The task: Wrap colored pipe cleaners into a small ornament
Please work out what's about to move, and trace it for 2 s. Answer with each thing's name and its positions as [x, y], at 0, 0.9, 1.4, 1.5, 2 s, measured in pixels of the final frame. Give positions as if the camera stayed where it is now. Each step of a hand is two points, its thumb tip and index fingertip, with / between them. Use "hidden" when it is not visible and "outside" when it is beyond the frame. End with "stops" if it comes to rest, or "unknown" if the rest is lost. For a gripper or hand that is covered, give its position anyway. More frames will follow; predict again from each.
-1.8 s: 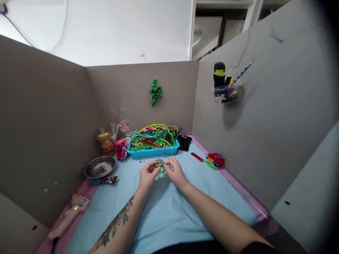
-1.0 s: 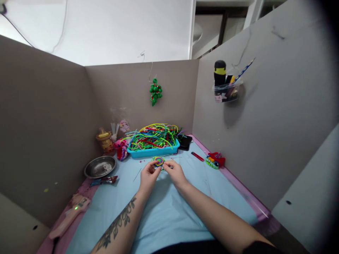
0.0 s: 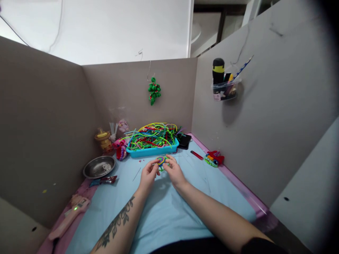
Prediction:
right hand: [164, 164]/[163, 163] [165, 171]/[165, 158] [164, 167]/[164, 161] [164, 164]/[164, 166] [163, 164]/[164, 168]

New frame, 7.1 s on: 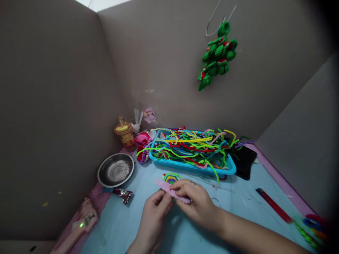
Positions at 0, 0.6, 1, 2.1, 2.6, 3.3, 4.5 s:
multicolored pipe cleaner ornament: [171, 180] [167, 179] [165, 180] [168, 182] [188, 206] [182, 195] [211, 230]
pink yarn bundle: [172, 191] [182, 194] [192, 170] [208, 236] hidden outside hidden
left hand: [172, 193]/[178, 191] [166, 188]/[168, 188] [164, 189]/[165, 190] [166, 195]/[167, 192] [192, 213]/[191, 206] [186, 213]/[185, 208] [208, 241]/[201, 229]
right hand: [176, 198]/[176, 200] [183, 186]/[184, 182] [191, 168]/[195, 166] [200, 200]/[192, 193] [280, 219]/[276, 210] [292, 209]/[294, 207] [228, 241]/[222, 240]

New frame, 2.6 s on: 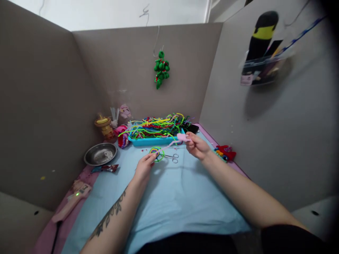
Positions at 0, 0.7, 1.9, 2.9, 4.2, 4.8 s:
multicolored pipe cleaner ornament: [156, 154] [151, 148] [167, 158] [168, 158] [164, 161] [168, 159]
pink yarn bundle: [184, 138] [200, 140] [212, 174] stops
left hand: [157, 155]/[158, 155] [154, 155]/[154, 156] [166, 165]/[163, 161] [165, 165]/[166, 162] [160, 160]/[158, 150] [165, 161]/[163, 153]
right hand: [188, 136]/[189, 136] [199, 138]/[201, 138] [174, 157]/[171, 159] [176, 157]/[174, 160] [170, 164]/[171, 165] [177, 157]/[177, 155]

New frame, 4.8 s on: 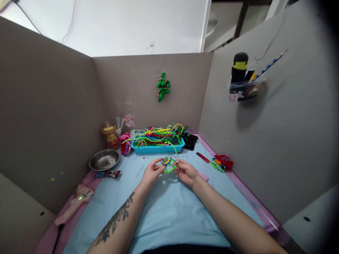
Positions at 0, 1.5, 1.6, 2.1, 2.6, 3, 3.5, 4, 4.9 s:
left hand: [166, 167]/[164, 160] [164, 165]/[161, 156] [163, 164]/[160, 156] [158, 163]/[160, 158] [158, 163]/[160, 159] [162, 164]/[161, 156] [166, 166]/[162, 158] stops
right hand: [177, 163]/[177, 162] [169, 173]/[168, 175] [169, 173]/[167, 175] [173, 167]/[173, 169] [174, 167]/[174, 168] [174, 165]/[173, 167] stops

